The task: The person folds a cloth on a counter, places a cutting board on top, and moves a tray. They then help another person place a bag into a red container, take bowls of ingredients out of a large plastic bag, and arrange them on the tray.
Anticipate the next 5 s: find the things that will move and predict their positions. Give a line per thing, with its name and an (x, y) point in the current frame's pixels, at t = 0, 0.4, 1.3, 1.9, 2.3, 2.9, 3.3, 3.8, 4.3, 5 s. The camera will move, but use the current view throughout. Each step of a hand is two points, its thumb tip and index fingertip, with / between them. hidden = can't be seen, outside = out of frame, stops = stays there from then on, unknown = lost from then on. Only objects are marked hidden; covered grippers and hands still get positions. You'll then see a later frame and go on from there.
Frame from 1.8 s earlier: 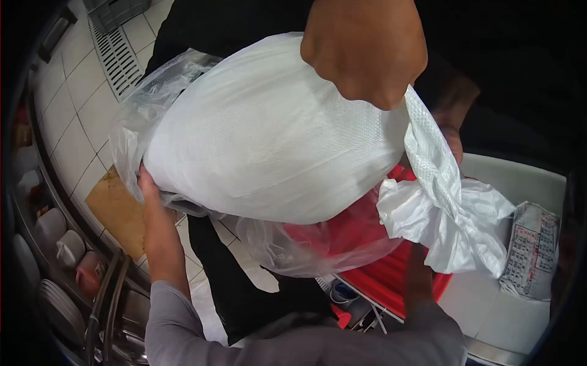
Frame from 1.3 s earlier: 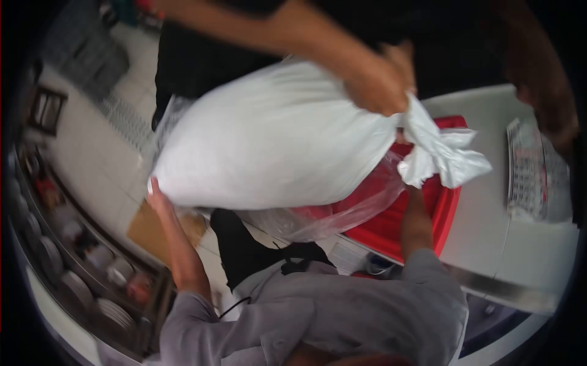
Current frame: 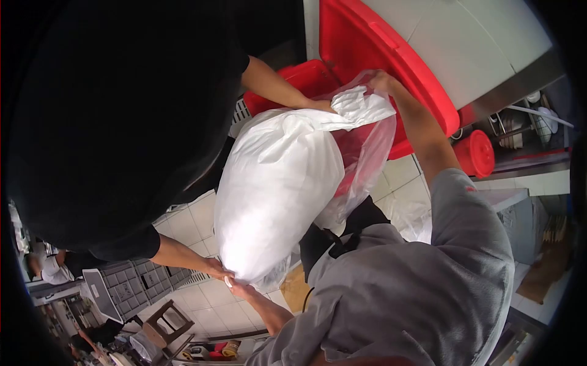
white woven sack: (275, 188) (275, 189) (286, 192) (308, 162) (315, 157) (330, 148) stops
clear plastic liner bag: (365, 160) (368, 169) (344, 144) (338, 147) (346, 147) (344, 184) (355, 197) (351, 199) stops
left hand: (229, 274)/(227, 271) (230, 274)/(229, 272) (251, 256)/(254, 256) (324, 158)/(322, 156) (367, 126)/(361, 133) (426, 273)/(421, 276) (492, 248)/(489, 251) (483, 305)/(479, 308) (463, 343)/(463, 342) (469, 311)/(468, 307)
right hand: (371, 84)/(359, 76) (374, 93)/(368, 78) (341, 93)/(336, 85) (351, 99)/(350, 98) (349, 112)/(351, 111) (339, 122)/(340, 117) (356, 180)/(349, 175) (416, 242)/(416, 234) (411, 284)/(397, 281) (421, 312)/(416, 306)

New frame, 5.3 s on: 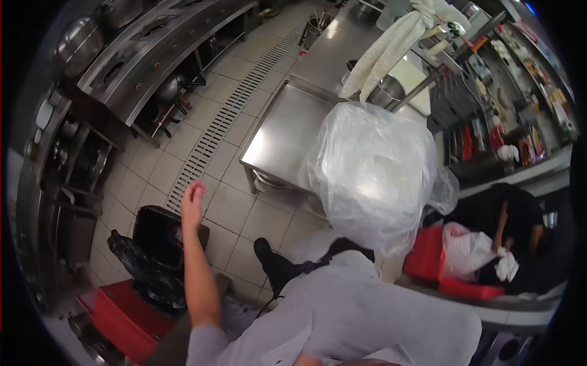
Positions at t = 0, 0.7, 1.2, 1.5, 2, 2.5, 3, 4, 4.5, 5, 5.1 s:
rectangular metal tray: (376, 165) (376, 165) (380, 165) (383, 165) (420, 132) (444, 88) outside (257, 10) (295, 43) (316, 51) (319, 53)
large clear plastic bag with bowls: (374, 178) (374, 178) (374, 178) (382, 172) (382, 145) (374, 124) (343, 155) stops
left hand: (200, 190)/(201, 186) (183, 221)/(183, 220) (162, 212)/(164, 214) (143, 187)/(145, 189) (135, 135)/(138, 135) (182, 90)/(183, 92) (233, 58)/(236, 61) (245, 11)/(248, 17) (270, 43)/(274, 44) (306, 56)/(307, 58) (314, 59)/(315, 60)
right hand: (373, 280)/(372, 281) (400, 183)/(399, 175) (371, 195)/(366, 203) (381, 192)/(378, 198) (417, 133)/(421, 137) (369, 145)/(423, 189) (121, 41)/(108, 22) (264, 22)/(264, 21) (260, 72)/(262, 77) (232, 81)/(231, 86) (229, 80)/(230, 84)

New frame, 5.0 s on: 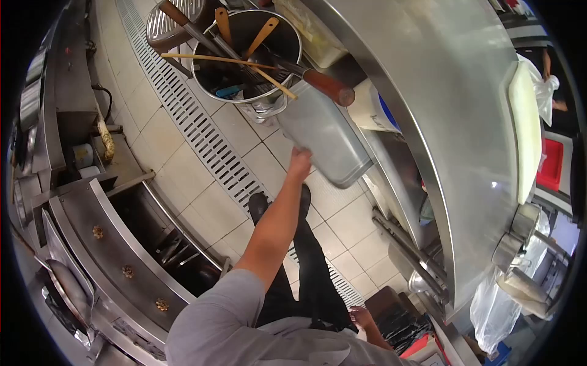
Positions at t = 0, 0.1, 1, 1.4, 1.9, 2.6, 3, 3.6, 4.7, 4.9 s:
rectangular metal tray: (326, 133) (331, 127) (339, 125) (339, 125) hidden hidden hidden hidden hidden hidden
left hand: (309, 150)/(307, 142) (321, 132)/(316, 123) (227, 119)/(230, 123) (230, 90)/(232, 104) (220, 93)/(222, 96) (235, 173)/(230, 166) (387, 280)/(386, 274) (386, 313)/(383, 307) (412, 328)/(412, 324) (426, 321)/(423, 317)
right hand: (351, 311)/(349, 306) (347, 314)/(344, 308) (376, 232)/(377, 224) (410, 140)/(458, 115) (410, 147)/(451, 120) (419, 256)/(438, 235) (335, 345)/(338, 341) (308, 347)/(309, 344) (383, 353)/(381, 353) (403, 345)/(403, 344)

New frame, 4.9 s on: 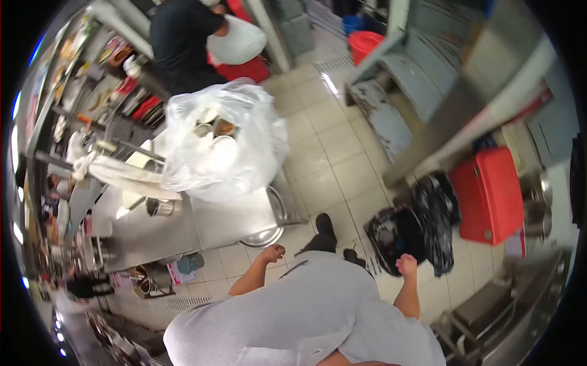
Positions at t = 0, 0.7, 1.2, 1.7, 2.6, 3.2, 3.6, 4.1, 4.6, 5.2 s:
red cooler box with hinged lid: (486, 195) (486, 195) (486, 195) (486, 195) (486, 195) (486, 195) (486, 195) (497, 195) (512, 198) (522, 228)
left hand: (283, 249)/(283, 248) (330, 289)/(329, 285) (329, 294)/(328, 289) (350, 340)/(349, 336) (361, 342)/(359, 336) (375, 341)/(371, 336) (399, 345)/(396, 343) (413, 357)/(409, 355) (400, 355)/(396, 352) (398, 327)/(394, 325)
right hand: (401, 255)/(400, 253) (433, 279)/(431, 280) (440, 313)/(437, 314) (453, 301)/(451, 300) (520, 221)/(518, 225) (482, 272)/(481, 270) (503, 239)/(500, 240) (514, 226)/(508, 226) (526, 238)/(520, 234) (508, 266)/(522, 254)

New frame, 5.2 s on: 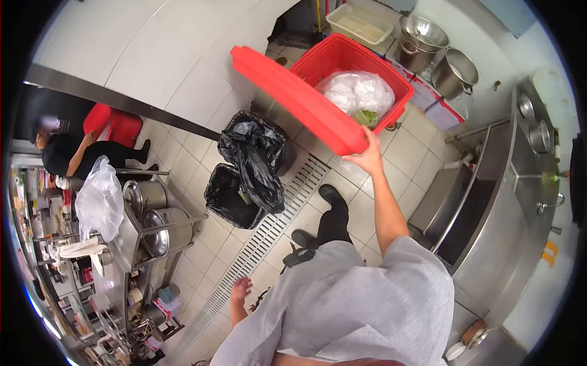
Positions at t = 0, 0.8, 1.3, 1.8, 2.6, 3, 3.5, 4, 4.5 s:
red cooler box with hinged lid: (344, 96) (338, 90) (349, 83) (353, 91) (342, 104) (334, 113) (329, 127) stops
left hand: (246, 277)/(247, 276) (266, 292)/(268, 291) (300, 130)/(278, 126) (262, 149)/(263, 153) (272, 70)/(269, 47) (248, 72)/(250, 60) (245, 297)/(242, 295) (222, 308)/(221, 305) (216, 314)/(218, 312)
right hand: (345, 155)/(365, 124) (323, 179)/(327, 160) (308, 170)/(319, 152) (394, 105)/(415, 113) (342, 157)/(348, 167) (330, 174)/(333, 180) (332, 194)/(338, 193) (214, 241)/(218, 239) (189, 225)/(193, 226)

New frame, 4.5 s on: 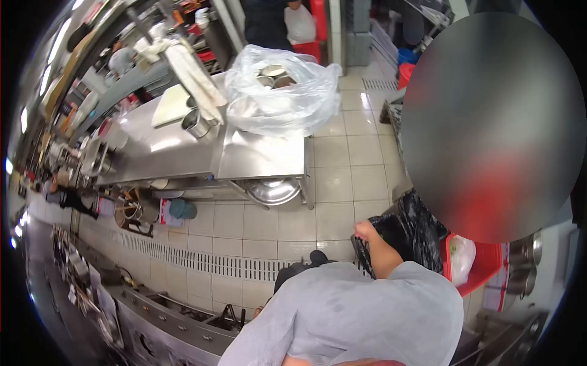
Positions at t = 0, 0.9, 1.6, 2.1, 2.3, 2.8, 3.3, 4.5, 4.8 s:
left hand: (266, 309)/(267, 307) (225, 160)/(230, 152) (248, 142)/(256, 135) (280, 188)/(291, 181) (299, 211)/(309, 205) (338, 249)/(346, 242) (353, 281)/(357, 273) (371, 306)/(368, 297) (342, 281)/(341, 271)
right hand: (353, 225)/(354, 229) (429, 235)/(426, 243) (334, 268)/(335, 269) (447, 324)/(445, 324) (471, 331)/(470, 328) (451, 359)/(449, 358) (391, 321)/(391, 321) (445, 289)/(443, 289) (449, 292)/(452, 291)

